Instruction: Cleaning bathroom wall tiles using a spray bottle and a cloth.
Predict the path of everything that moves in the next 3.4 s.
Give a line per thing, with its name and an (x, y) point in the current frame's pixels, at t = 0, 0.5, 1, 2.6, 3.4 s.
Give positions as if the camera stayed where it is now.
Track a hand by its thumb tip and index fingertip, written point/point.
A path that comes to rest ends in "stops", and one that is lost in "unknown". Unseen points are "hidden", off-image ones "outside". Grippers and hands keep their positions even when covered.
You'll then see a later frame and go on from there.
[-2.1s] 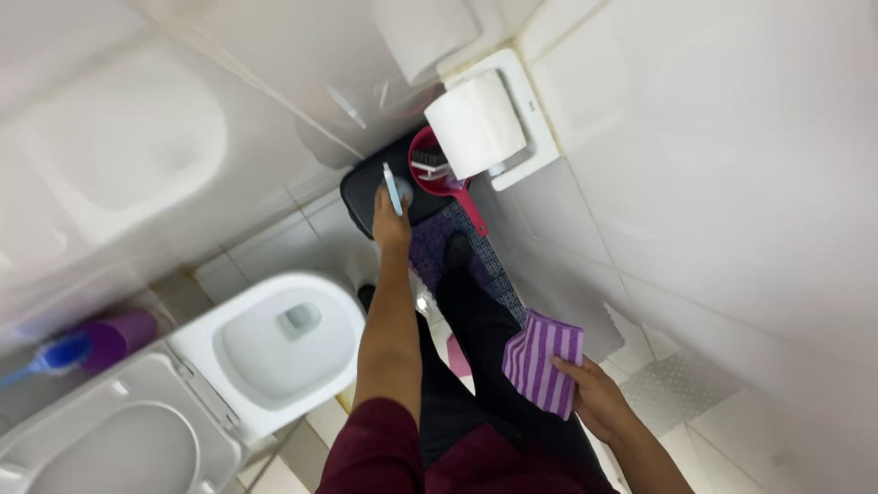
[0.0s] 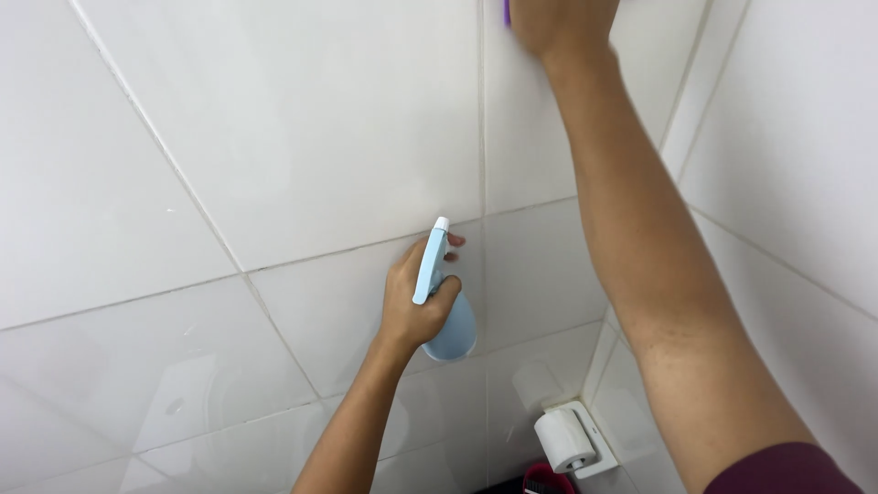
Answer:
light blue spray bottle: (443, 305) (413, 290) (421, 293) (430, 330) (428, 335)
purple striped cloth: hidden (464, 1) outside (613, 141) hidden
left hand: (446, 284)/(453, 243) (409, 269)/(409, 227) (415, 271)/(416, 234) (417, 294)/(428, 271) (417, 300)/(424, 269)

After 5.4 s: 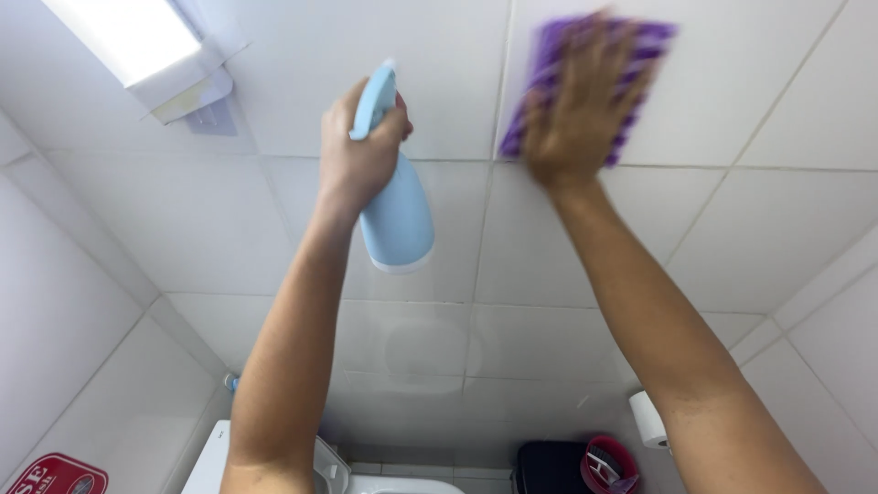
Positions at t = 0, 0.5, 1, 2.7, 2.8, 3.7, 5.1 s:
light blue spray bottle: (394, 185) (399, 267) (398, 312) (408, 335) (409, 339) (411, 353) (604, 408)
purple striped cloth: (587, 89) (437, 45) (348, 4) (431, 12) outside outside (720, 241)
left hand: (392, 113)/(399, 114) (389, 218)/(398, 196) (388, 265)/(397, 240) (393, 287)/(407, 257) (397, 293)/(411, 263) (401, 301)/(415, 275) (600, 358)/(605, 337)
right hand: (539, 85)/(574, 28) (397, 80)/(403, 17) (321, 56)/outside (360, 36)/outside outside (381, 13)/outside (667, 242)/(716, 204)

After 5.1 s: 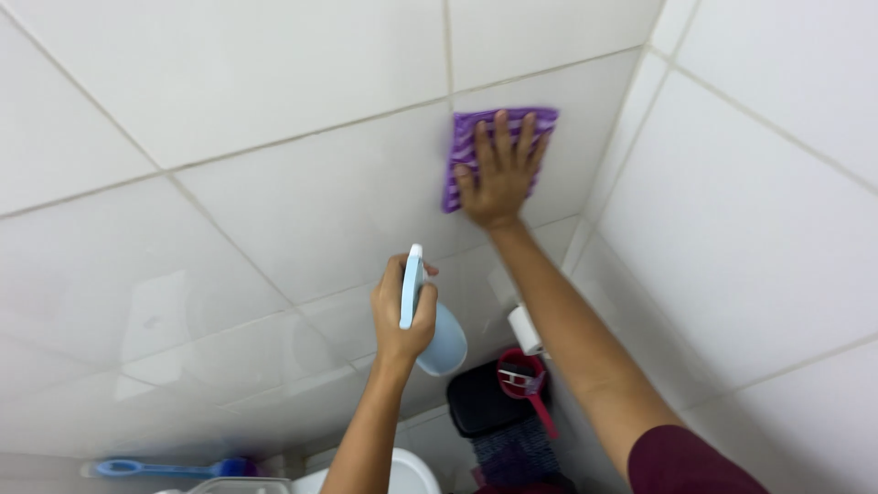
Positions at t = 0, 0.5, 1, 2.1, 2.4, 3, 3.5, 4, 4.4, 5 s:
light blue spray bottle: (436, 329) (407, 348) (416, 346) (423, 366) (420, 372) (422, 380) (419, 389) (430, 401) (406, 386) (366, 410)
purple striped cloth: (497, 154) (578, 71) (517, 134) (523, 155) (580, 84) (573, 130) (587, 191) (555, 162) (555, 263) (438, 209)
left hand: (424, 288)/(424, 268) (397, 312)/(401, 291) (407, 318)/(414, 293) (415, 333)/(422, 307) (416, 339)/(425, 315) (414, 349)/(424, 323) (415, 356)/(425, 329) (423, 361)/(441, 331) (400, 347)/(416, 318) (352, 373)/(359, 349)
right hand: (459, 165)/(482, 120) (535, 88)/(573, 44) (502, 130)/(548, 96) (504, 157)/(538, 126) (559, 75)/(606, 43) (553, 129)/(590, 100) (587, 169)/(616, 168) (542, 152)/(574, 131) (582, 251)/(580, 237) (404, 229)/(415, 195)

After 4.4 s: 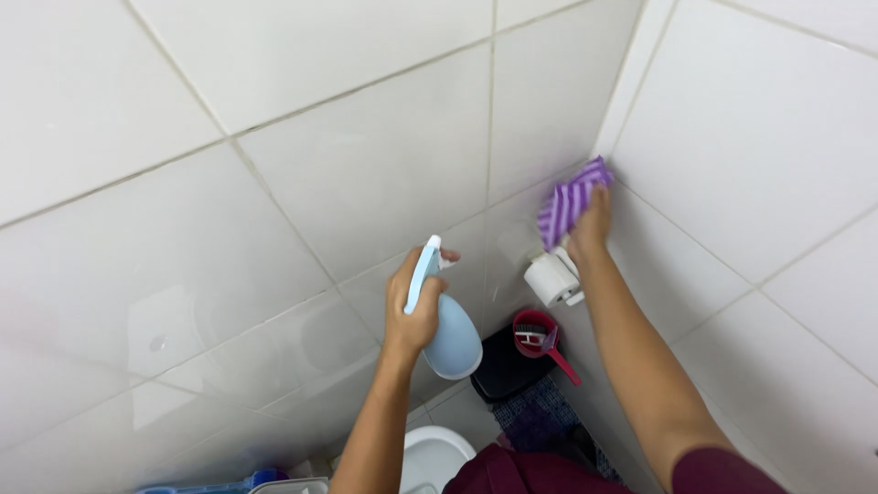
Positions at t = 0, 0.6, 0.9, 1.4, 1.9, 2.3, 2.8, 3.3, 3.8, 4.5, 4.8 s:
light blue spray bottle: (444, 324) (405, 352) (392, 366) (399, 378) (389, 382) (399, 392) (386, 404) (359, 389) (348, 336) (377, 424) (379, 434)
purple striped cloth: (571, 203) (460, 143) (404, 139) (366, 165) (400, 219) (440, 217) (396, 256) (489, 320) (570, 462) (278, 185) (273, 186)
left hand: (434, 286)/(446, 258) (386, 317)/(391, 293) (369, 339)/(375, 313) (376, 348)/(383, 319) (369, 359)/(374, 330) (376, 362)/(381, 331) (367, 377)/(374, 347) (335, 342)/(347, 316) (301, 286)/(315, 278) (344, 385)/(351, 373) (351, 391)/(353, 376)
right hand: (599, 187)/(596, 174) (424, 169)/(436, 128) (374, 172)/(378, 130) (345, 206)/(344, 169) (391, 245)/(376, 226) (388, 253)/(385, 226) (395, 268)/(403, 230) (501, 307)/(489, 294) (574, 437)/(562, 430) (291, 211)/(250, 200) (297, 188)/(259, 176)

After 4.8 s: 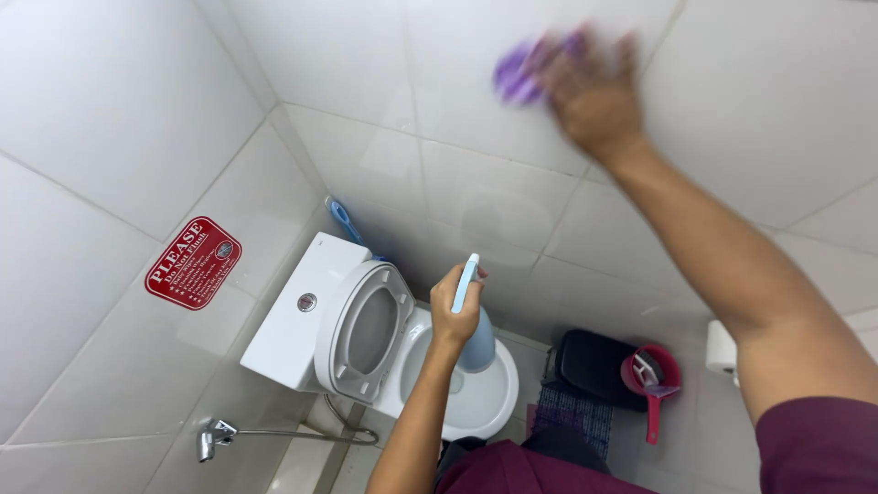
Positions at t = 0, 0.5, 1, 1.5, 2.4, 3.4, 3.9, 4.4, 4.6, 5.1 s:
light blue spray bottle: (475, 329) (489, 318) (480, 316) (486, 318) (472, 332) (449, 321) (450, 292) (377, 165) (377, 170) (376, 252)
purple striped cloth: (538, 69) outside outside (462, 123) (486, 13) (505, 46) (549, 147) (607, 149) (616, 132) (377, 90)
left hand: (476, 282)/(482, 272) (481, 272)/(487, 264) (471, 278)/(477, 267) (486, 277)/(494, 267) (476, 295)/(482, 279) (437, 287)/(437, 263) (437, 259)/(447, 240) (364, 101)/(371, 105) (375, 116)/(378, 112) (363, 201)/(366, 197)
right hand: (554, 84)/(536, 52) (490, 37)/outside outside (466, 160)/(436, 135) (469, 86)/(434, 48) (503, 105)/(484, 83) (539, 178)/(515, 154) (573, 174)/(561, 146) (582, 152)/(567, 133) (389, 129)/(348, 100)

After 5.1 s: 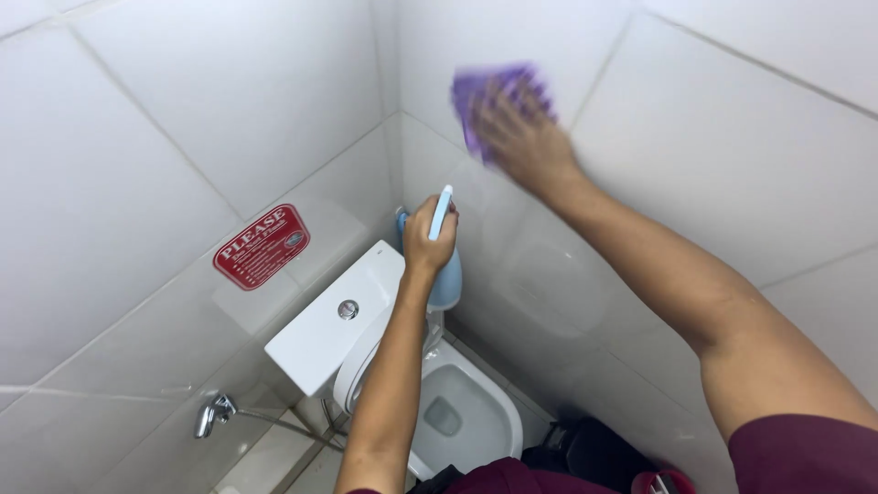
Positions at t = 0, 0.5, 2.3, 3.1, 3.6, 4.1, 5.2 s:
light blue spray bottle: (444, 266) (436, 313) (437, 353) (540, 385) (587, 347) (520, 416) (519, 363)
purple striped cloth: (501, 107) (424, 41) hidden (667, 433) (718, 401) (611, 273) (564, 225)
left hand: (449, 212)/(452, 209) (433, 268)/(437, 256) (436, 321)/(448, 304) (557, 345)/(566, 341) (592, 304)/(592, 303) (518, 379)/(517, 370) (523, 327)/(520, 317)
right hand: (498, 148)/(469, 109) (427, 83)/(399, 29) (495, 82)/(497, 59) (725, 425)/(685, 405) (751, 401)/(724, 385) (602, 291)/(587, 267) (575, 249)/(548, 229)

